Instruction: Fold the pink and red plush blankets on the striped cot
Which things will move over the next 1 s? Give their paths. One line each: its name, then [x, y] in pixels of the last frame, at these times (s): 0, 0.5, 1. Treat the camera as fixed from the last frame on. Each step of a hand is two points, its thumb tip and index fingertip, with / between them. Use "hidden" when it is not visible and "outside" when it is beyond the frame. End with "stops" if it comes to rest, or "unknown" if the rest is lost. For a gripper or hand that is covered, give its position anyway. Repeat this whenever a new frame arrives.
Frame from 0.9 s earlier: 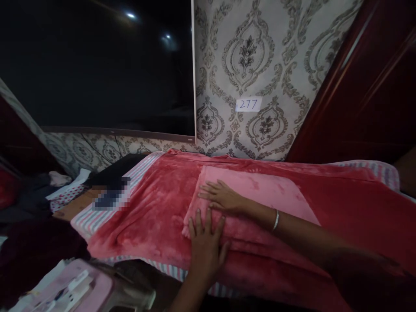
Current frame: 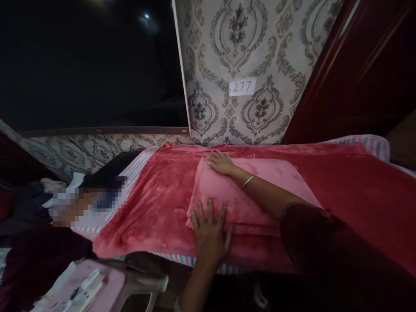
left hand: [230, 226]/[225, 206] [229, 204]/[230, 188] [234, 203]/[230, 187]
right hand: [206, 163]/[205, 156] [248, 207]/[240, 190] [261, 205]/[257, 189]

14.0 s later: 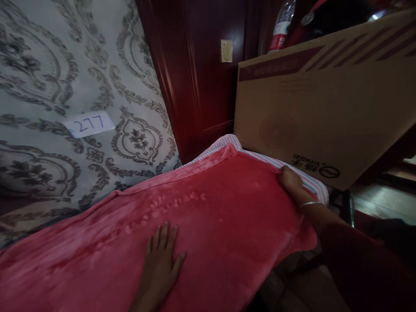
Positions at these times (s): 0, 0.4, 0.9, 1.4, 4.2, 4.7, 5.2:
red plush blanket: [140, 256] [139, 265] [166, 236] [168, 227] [175, 221] [170, 250] [173, 264]
left hand: [179, 249]/[176, 228] [179, 251]/[177, 229] [165, 198]/[164, 189] [159, 186]/[156, 181] outside [52, 256]/[53, 247] [67, 284]/[69, 268]
right hand: [282, 174]/[282, 171] [251, 173]/[248, 172] [215, 163]/[214, 159] [213, 153]/[216, 148] unknown

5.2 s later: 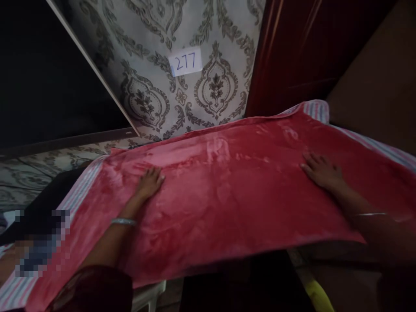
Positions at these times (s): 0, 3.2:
left hand: [161, 177]/[158, 170] [145, 223]/[140, 207]
right hand: [298, 164]/[299, 156] [345, 164]/[337, 157]

